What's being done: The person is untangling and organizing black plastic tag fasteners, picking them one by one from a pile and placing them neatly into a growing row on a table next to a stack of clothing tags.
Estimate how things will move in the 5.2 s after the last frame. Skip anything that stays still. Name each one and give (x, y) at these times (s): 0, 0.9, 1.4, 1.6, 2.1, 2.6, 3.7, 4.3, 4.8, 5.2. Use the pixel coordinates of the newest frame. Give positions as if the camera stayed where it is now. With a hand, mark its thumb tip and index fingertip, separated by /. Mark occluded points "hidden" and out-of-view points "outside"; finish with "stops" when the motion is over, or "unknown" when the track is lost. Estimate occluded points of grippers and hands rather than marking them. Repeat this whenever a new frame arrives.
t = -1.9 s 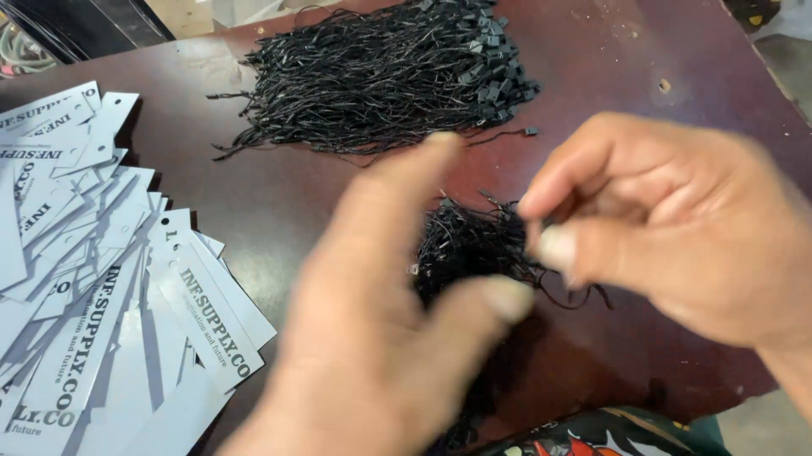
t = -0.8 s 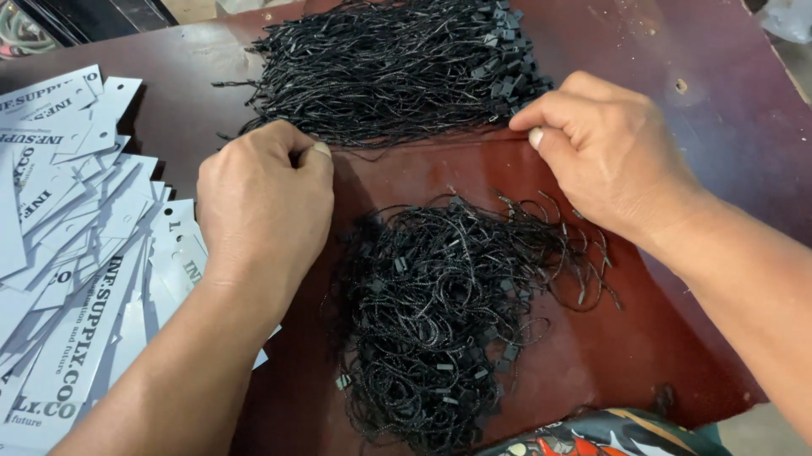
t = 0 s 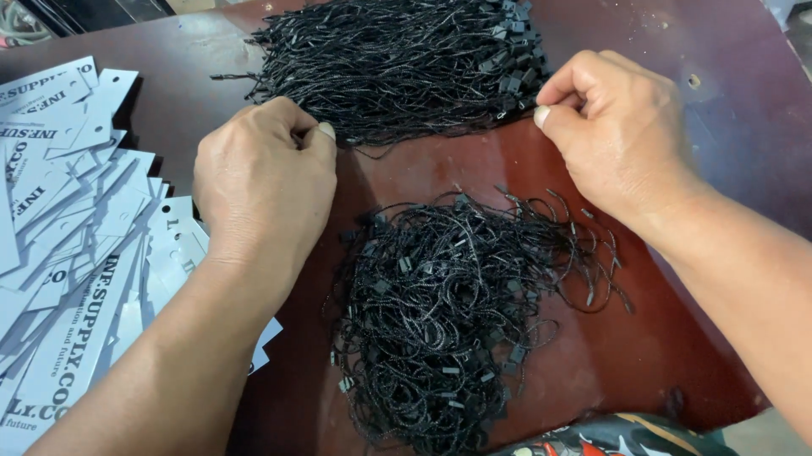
black string tag fastener: hidden hidden hidden hidden (539, 306) (626, 300) (563, 279) (519, 279) (512, 275) (465, 228)
left hand: (314, 132)/(318, 153) (343, 196)/(351, 188) (420, 268)/(424, 269) (418, 267)/(423, 268) (433, 295)/(438, 283) (592, 344)/(598, 331) (549, 353)/(547, 369) (441, 389)/(430, 410) (410, 393)/(405, 403) (361, 314)/(363, 291)
right hand: (549, 108)/(547, 112) (592, 264)/(581, 255) (515, 347)/(536, 341) (525, 330)/(574, 352) (587, 300)/(555, 306) (650, 259)/(631, 254) (599, 198)/(591, 204) (621, 179)/(613, 190) (612, 183)/(604, 192) (623, 189)/(614, 199)

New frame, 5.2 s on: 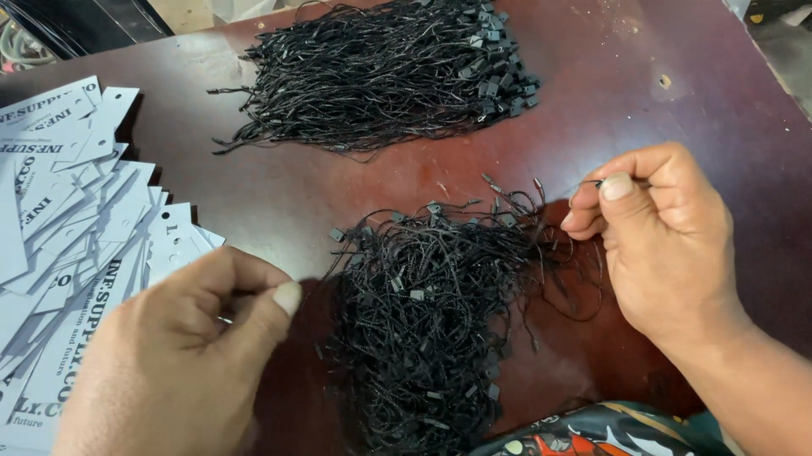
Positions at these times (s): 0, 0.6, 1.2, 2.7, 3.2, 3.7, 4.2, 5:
black string tag fastener: (447, 231) (543, 224) (405, 88) hidden hidden hidden hidden hidden
black string tag fastener: hidden hidden hidden hidden hidden (457, 300) (499, 268) (546, 285)
left hand: (348, 313)/(351, 293) (468, 279)/(476, 272) (272, 110)/(282, 119) (348, 196)/(367, 187) (371, 266)/(385, 249) (377, 271)/(384, 242) (430, 314)/(434, 284) (526, 312)/(532, 318)
right hand: (596, 189)/(589, 198) (587, 176)/(583, 167) (539, 57)/(538, 64) (507, 209)/(495, 196) (405, 293)/(435, 302) (472, 302)/(467, 301) (560, 238)/(556, 237) (559, 269)/(551, 246)

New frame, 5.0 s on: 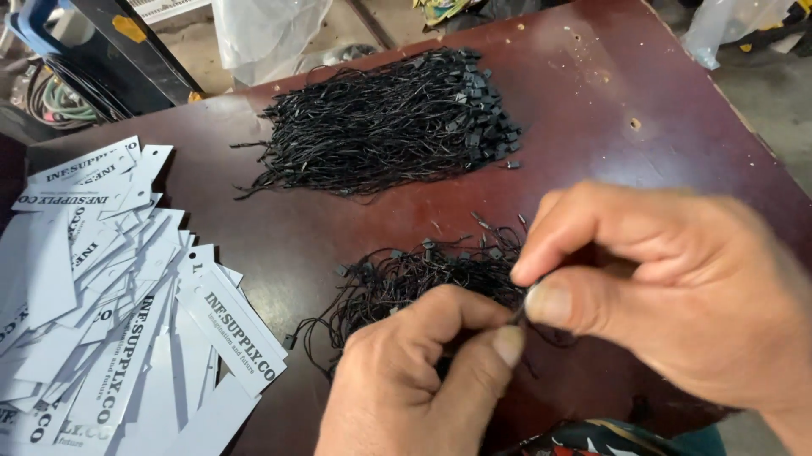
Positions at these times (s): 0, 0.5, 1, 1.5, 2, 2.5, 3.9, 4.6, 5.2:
black string tag fastener: (521, 312) (540, 286) (585, 257) (477, 225) (403, 107) (393, 97) hidden hidden hidden
left hand: (505, 335)/(512, 341) (544, 367)/(507, 263) (489, 335)/(459, 237) (431, 289)/(433, 313) (295, 131)/(276, 172) (277, 125)/(268, 147) (417, 294)/(426, 276) (399, 288)/(413, 272) (404, 297)/(413, 273)
right hand: (532, 297)/(525, 277) (559, 295)/(549, 268) (600, 272)/(604, 244) (554, 204)/(556, 180) (507, 75)/(517, 67) (496, 71)/(507, 75) (513, 298)/(504, 283) (462, 294)/(466, 291) (507, 398)/(504, 390)

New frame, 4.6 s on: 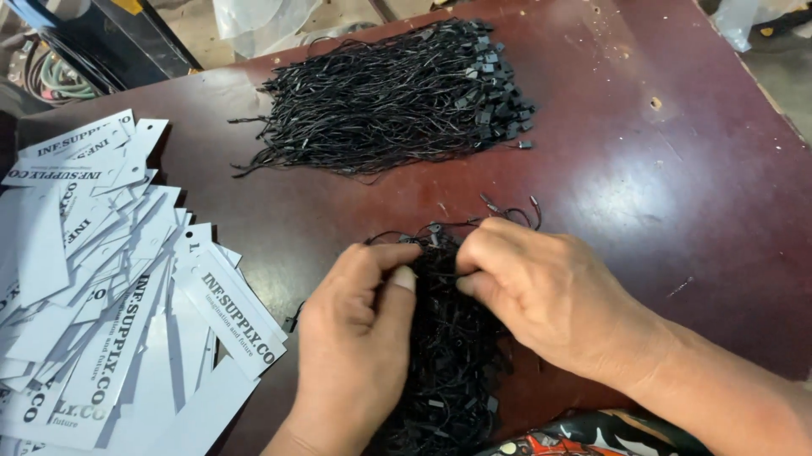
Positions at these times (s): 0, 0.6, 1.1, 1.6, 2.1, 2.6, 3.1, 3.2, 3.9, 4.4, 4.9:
black string tag fastener: hidden hidden (510, 330) (544, 219) (526, 251) (490, 203) (506, 229) (503, 234) (426, 232) (436, 229) (424, 208)
left hand: (400, 270)/(415, 253) (405, 279)/(414, 254) (435, 295)/(435, 271) (492, 276)/(494, 298) (561, 287)/(543, 233) (389, 266)/(398, 243) (519, 269)/(501, 186) (508, 255)/(507, 224) (364, 280)/(383, 295) (284, 255)/(309, 279) (269, 226)/(294, 265)
right hand: (465, 277)/(469, 274) (509, 385)/(506, 377) (527, 331)/(539, 334) (602, 164)/(594, 171) (551, 221)/(531, 202) (562, 182)/(550, 161) (514, 233)/(509, 222) (519, 227)/(511, 214) (558, 202)/(549, 186) (570, 200)/(563, 188) (541, 201)/(539, 174)

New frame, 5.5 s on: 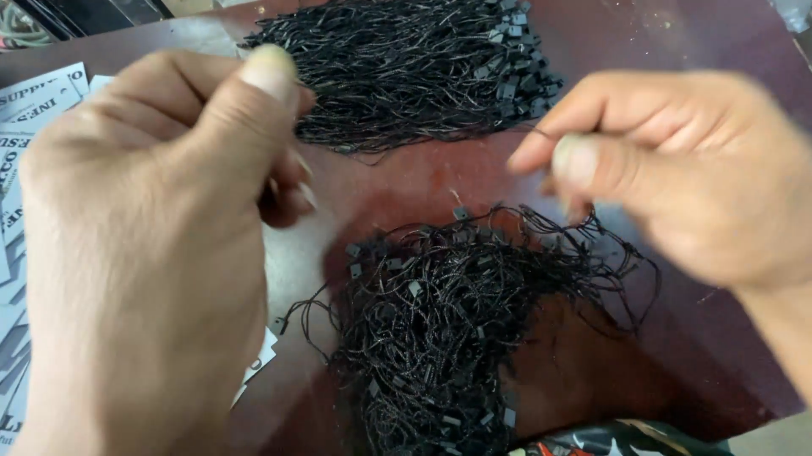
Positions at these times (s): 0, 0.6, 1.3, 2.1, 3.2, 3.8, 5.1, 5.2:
black string tag fastener: (438, 111) (463, 50) (408, 6) hidden hidden hidden hidden hidden
black string tag fastener: hidden hidden hidden hidden (581, 277) (483, 189) (430, 41) (423, 43)
left hand: (258, 75)/(273, 116) (295, 59)/(307, 115) (268, 45)/(273, 72) (265, 110)/(244, 71) (602, 303)/(577, 223) (350, 212)/(364, 243) (283, 62)/(237, 141) (272, 63)/(255, 120)
right hand: (554, 157)/(523, 159) (620, 24)/(625, 25) outside (609, 50)/(598, 26) (599, 237)/(586, 230) (621, 175)/(613, 156) (572, 20)/(586, 8) (566, 19)/(574, 7)

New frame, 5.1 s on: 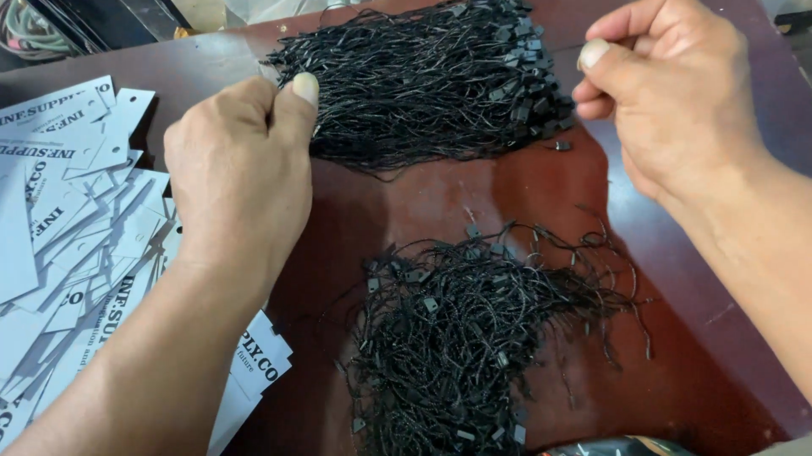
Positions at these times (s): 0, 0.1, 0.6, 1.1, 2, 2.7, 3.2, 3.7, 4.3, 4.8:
black string tag fastener: (447, 66) (440, 67) (424, 46) (423, 42) (413, 46) hidden hidden hidden hidden hidden
left hand: (304, 83)/(258, 159) (293, 83)/(275, 137) (287, 77)/(286, 98) (283, 80)/(290, 98) (281, 86)/(291, 98) (256, 72)/(266, 80) (487, 318)/(470, 302) (477, 317)/(461, 303) (476, 314)/(461, 302) (507, 337)/(473, 303)
right hand: (584, 48)/(598, 37) (578, 46)/(587, 35) (547, 25)/(589, 26) (550, 24)/(543, 19) (535, 30)/(531, 18) (584, 31)/(579, 18) (532, 300)/(543, 299) (552, 302)/(557, 294) (552, 305)/(542, 304) (563, 297)/(558, 289)

